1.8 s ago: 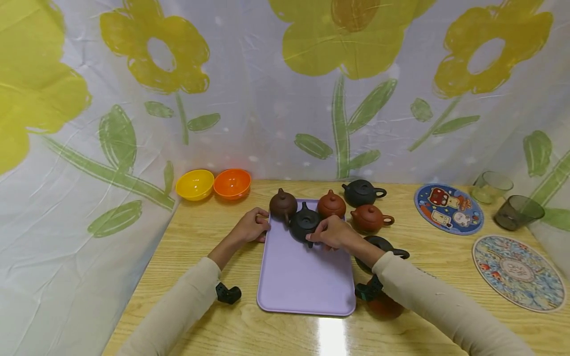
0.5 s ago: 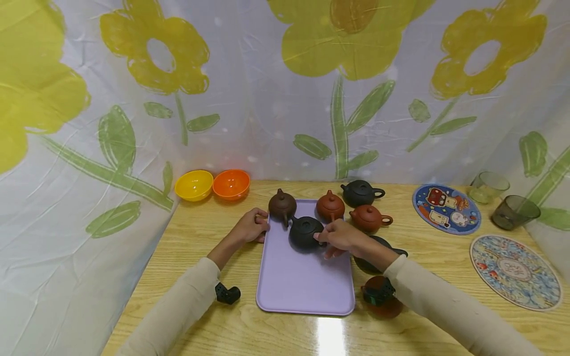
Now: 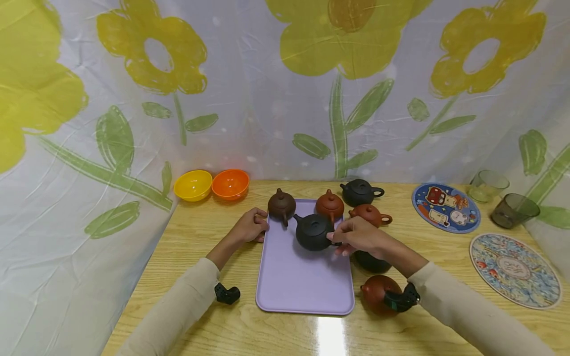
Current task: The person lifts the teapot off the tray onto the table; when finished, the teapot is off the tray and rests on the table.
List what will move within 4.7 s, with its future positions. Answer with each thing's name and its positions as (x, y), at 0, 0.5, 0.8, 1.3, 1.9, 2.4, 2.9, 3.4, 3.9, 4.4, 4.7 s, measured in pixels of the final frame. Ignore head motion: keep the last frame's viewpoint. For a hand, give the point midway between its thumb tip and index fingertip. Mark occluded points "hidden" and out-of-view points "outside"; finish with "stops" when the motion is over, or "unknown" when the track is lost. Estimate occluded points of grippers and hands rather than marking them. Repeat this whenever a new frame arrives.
black clay teapot: (314, 232) (343, 227) (366, 220) (406, 213) (417, 226) (415, 231) (411, 233) stops
right hand: (323, 239) (355, 235) (380, 226) (420, 216) (430, 227) (427, 230) (424, 232) (423, 228) (424, 207) (347, 210) (311, 210)

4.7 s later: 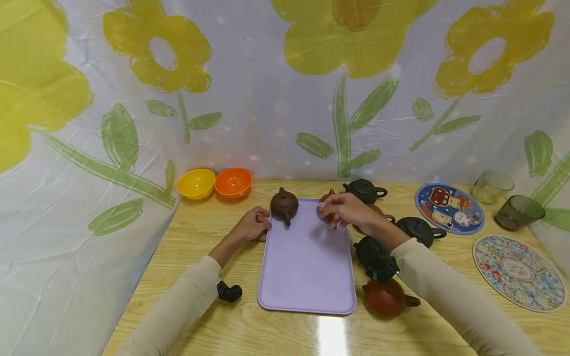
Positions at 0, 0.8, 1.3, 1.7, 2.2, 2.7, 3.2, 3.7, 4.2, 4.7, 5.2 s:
dark brown clay teapot: (284, 204) (284, 204) (284, 208) (283, 212) (293, 209) (316, 211) (352, 223) (396, 241) (429, 264) (431, 278) (429, 276)
right hand: (313, 209) (282, 216) (280, 217) (283, 216) (299, 214) (328, 217) (368, 229) (414, 247) (449, 267) (447, 279) (444, 279)

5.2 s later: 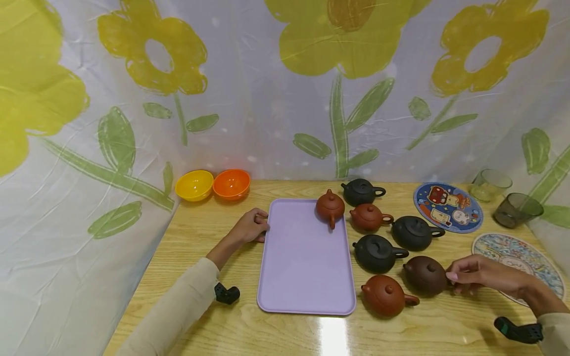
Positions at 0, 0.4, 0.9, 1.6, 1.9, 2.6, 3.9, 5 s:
small red clay teapot: (330, 207) (330, 207) (330, 207) (330, 207) (330, 207) (322, 206) stops
right hand: (442, 277) (443, 278) (448, 255) (359, 217) (336, 205) (326, 203) (322, 219) (326, 212)

